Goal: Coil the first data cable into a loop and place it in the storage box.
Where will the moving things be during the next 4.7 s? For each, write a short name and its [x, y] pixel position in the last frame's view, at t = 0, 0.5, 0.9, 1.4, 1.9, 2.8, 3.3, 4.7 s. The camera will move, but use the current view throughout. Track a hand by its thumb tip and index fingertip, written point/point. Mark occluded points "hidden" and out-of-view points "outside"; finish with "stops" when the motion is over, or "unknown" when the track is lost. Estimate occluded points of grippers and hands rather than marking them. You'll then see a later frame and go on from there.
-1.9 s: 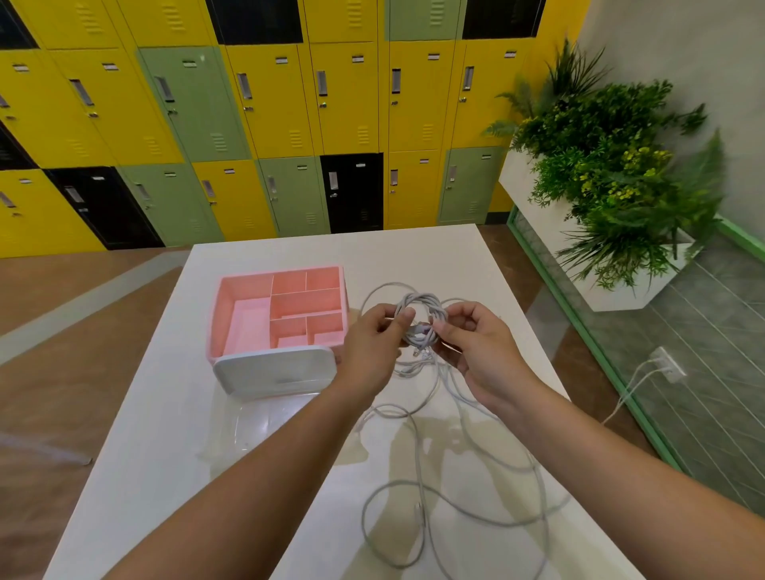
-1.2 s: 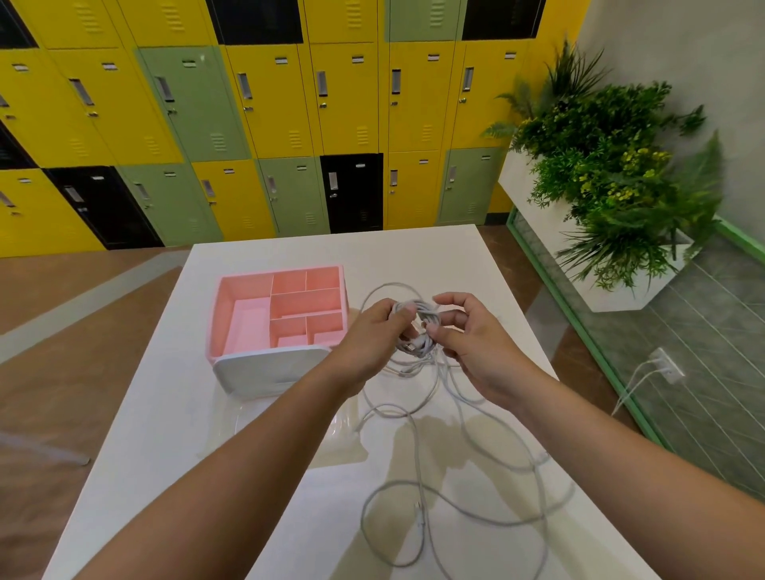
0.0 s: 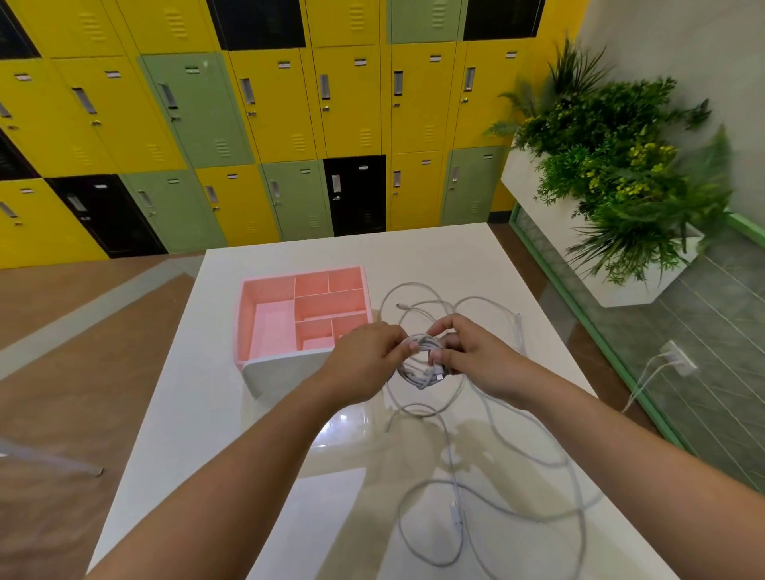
gray data cable: [421, 360] [430, 359] [446, 362] [416, 373] [316, 392] [273, 415] [277, 422] [280, 420]
left hand: [416, 337]/[402, 358] [419, 339]/[418, 363] [444, 350]/[439, 349] [414, 363]/[407, 359] [258, 396]/[259, 387] [261, 448]/[257, 392] [262, 449]/[257, 394] [261, 409]/[259, 390]
right hand: [431, 350]/[428, 338] [440, 348]/[435, 339] [452, 351]/[450, 343] [429, 369]/[418, 356] [332, 394]/[317, 375] [289, 431]/[281, 429] [295, 433]/[294, 411] [335, 409]/[328, 403]

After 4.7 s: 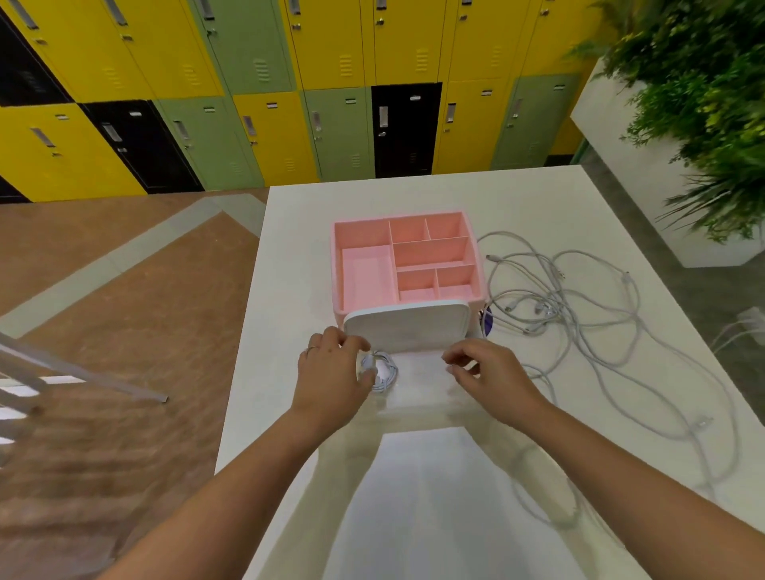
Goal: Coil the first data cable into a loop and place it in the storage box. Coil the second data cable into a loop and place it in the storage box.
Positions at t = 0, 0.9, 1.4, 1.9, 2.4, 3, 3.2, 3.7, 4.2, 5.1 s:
gray data cable: [550, 389] [550, 389] [673, 512] outside outside outside outside outside outside outside
left hand: [372, 363]/[366, 343] [554, 445]/[539, 402] [554, 442]/[531, 385] [600, 406]/[587, 393] [668, 343]/[668, 379] [716, 272]/[763, 294] [718, 264]/[749, 266] [682, 284]/[705, 291] [659, 309]/[662, 326] [739, 312]/[764, 331]
right hand: [451, 368]/[443, 361] [564, 429]/[564, 383] [564, 393]/[558, 385] [642, 395]/[641, 394] [696, 331]/[706, 328] [692, 304]/[693, 317] [681, 323]/[675, 334] [709, 374]/[674, 357] outside outside

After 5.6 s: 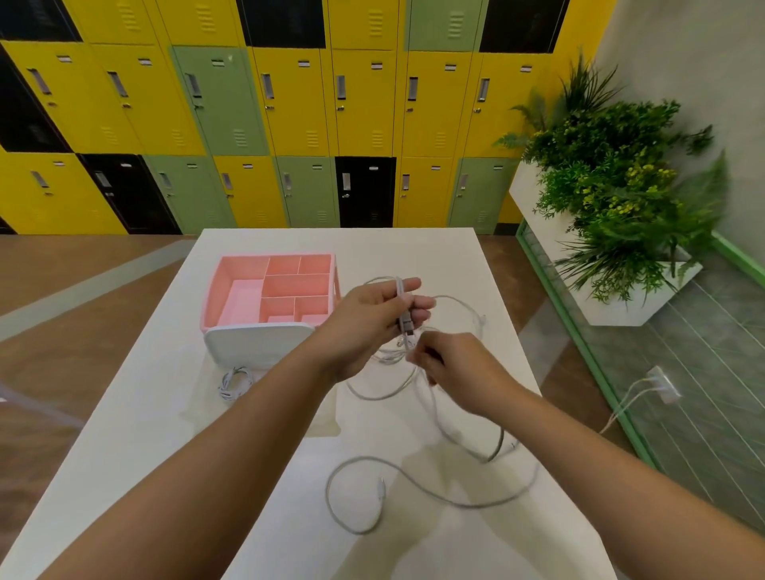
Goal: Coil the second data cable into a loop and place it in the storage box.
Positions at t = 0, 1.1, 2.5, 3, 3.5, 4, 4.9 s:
gray data cable: [406, 325] [427, 337] [421, 289] [423, 305] [420, 305] [414, 288] [394, 319]
left hand: [408, 295]/[420, 286] [413, 358]/[414, 372] [399, 295]/[421, 312] [410, 300]/[428, 325] [402, 296]/[419, 323] [389, 293]/[417, 307] [395, 290]/[407, 283]
right hand: [412, 351]/[425, 371] [451, 316]/[439, 317] [462, 294]/[453, 300] [416, 311]/[407, 318] [422, 316]/[416, 321] [471, 290]/[466, 291] [403, 352]/[402, 348]

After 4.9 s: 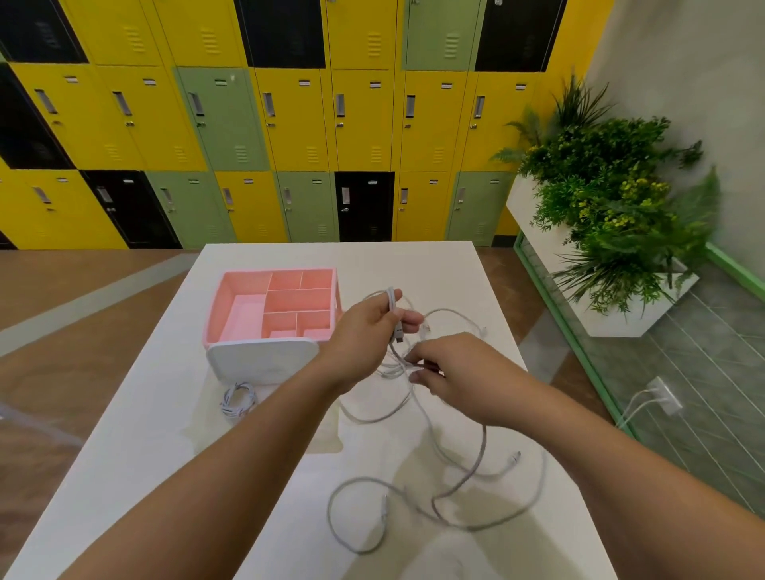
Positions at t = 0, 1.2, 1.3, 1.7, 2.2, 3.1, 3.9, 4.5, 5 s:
gray data cable: [397, 335] [415, 312] [416, 309] [408, 311] [402, 319] [421, 331] [424, 340] [421, 337] [418, 333]
left hand: [398, 306]/[409, 299] [408, 311]/[435, 317] [409, 307]/[438, 312] [402, 297]/[432, 291] [406, 324]/[429, 308] [418, 323]/[443, 346] [416, 308]/[429, 341] [406, 305]/[414, 339] [400, 298]/[413, 328]
right hand: [406, 367]/[405, 364] [445, 298]/[440, 309] [442, 294]/[438, 314] [449, 313]/[448, 334] [405, 360]/[408, 368] [444, 312]/[442, 308] [421, 337]/[417, 334] [427, 341]/[422, 311] [425, 345]/[425, 343]

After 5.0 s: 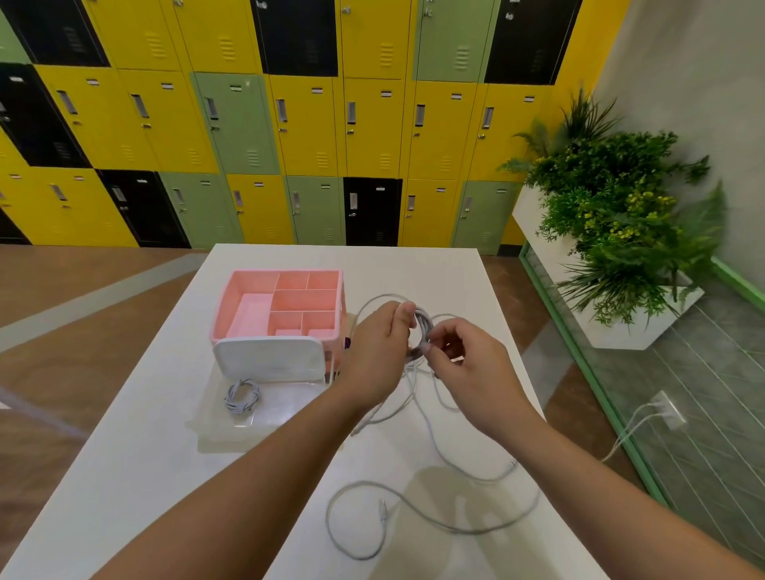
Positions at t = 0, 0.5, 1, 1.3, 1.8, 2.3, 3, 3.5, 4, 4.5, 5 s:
gray data cable: [421, 332] [424, 332] [425, 338] [418, 332] [415, 340] [409, 353] [415, 344] [418, 343] [425, 355] stops
left hand: [405, 298]/[416, 327] [413, 310]/[421, 337] [416, 313]/[414, 337] [412, 311]/[414, 334] [402, 311]/[406, 319] [402, 315]/[405, 346] [412, 302]/[412, 343] [410, 306]/[416, 335] [420, 332]/[426, 334] [415, 326]/[414, 345] [419, 338]/[413, 353]
right hand: [427, 344]/[427, 343] [423, 341]/[429, 353] [437, 337]/[438, 339] [439, 330]/[440, 339] [426, 340]/[422, 348] [442, 330]/[433, 339] [419, 337]/[431, 333] [418, 350]/[411, 354] [428, 349]/[428, 356] [430, 350]/[430, 340] [430, 356]/[435, 342]

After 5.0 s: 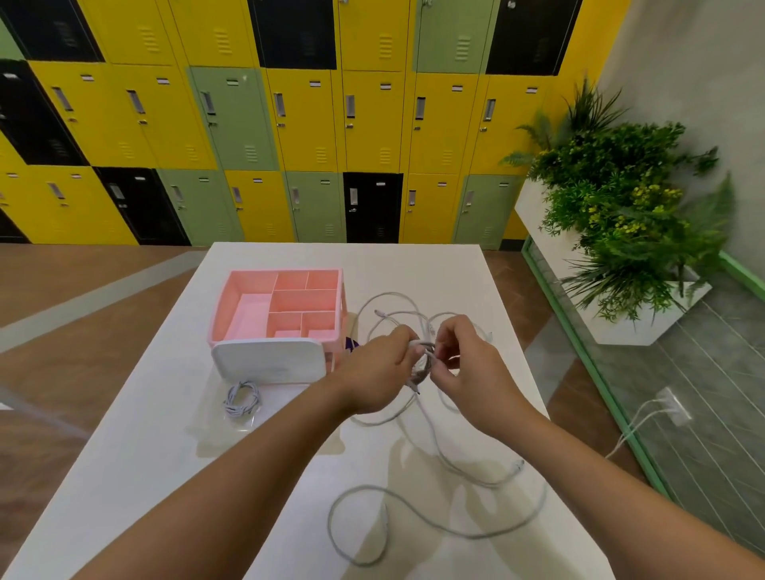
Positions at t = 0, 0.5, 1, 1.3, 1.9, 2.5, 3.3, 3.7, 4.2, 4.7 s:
gray data cable: [422, 361] [416, 370] [412, 375] [422, 355] [423, 351] [422, 356] [421, 381] [417, 380] [421, 375] [417, 381]
left hand: [421, 342]/[415, 357] [409, 355]/[402, 359] [416, 349]/[405, 371] [414, 321]/[407, 350] [415, 316]/[417, 341] [411, 326]/[414, 342] [412, 356]/[402, 361] [418, 355]/[402, 381] [429, 384]/[417, 362] [416, 392]/[413, 363]
right hand: [433, 361]/[437, 347] [433, 355]/[438, 363] [446, 345]/[442, 348] [449, 345]/[447, 352] [440, 358]/[431, 359] [431, 354]/[428, 359] [431, 364]/[429, 353] [422, 379]/[419, 355] [434, 369]/[442, 362] [430, 375]/[425, 363]

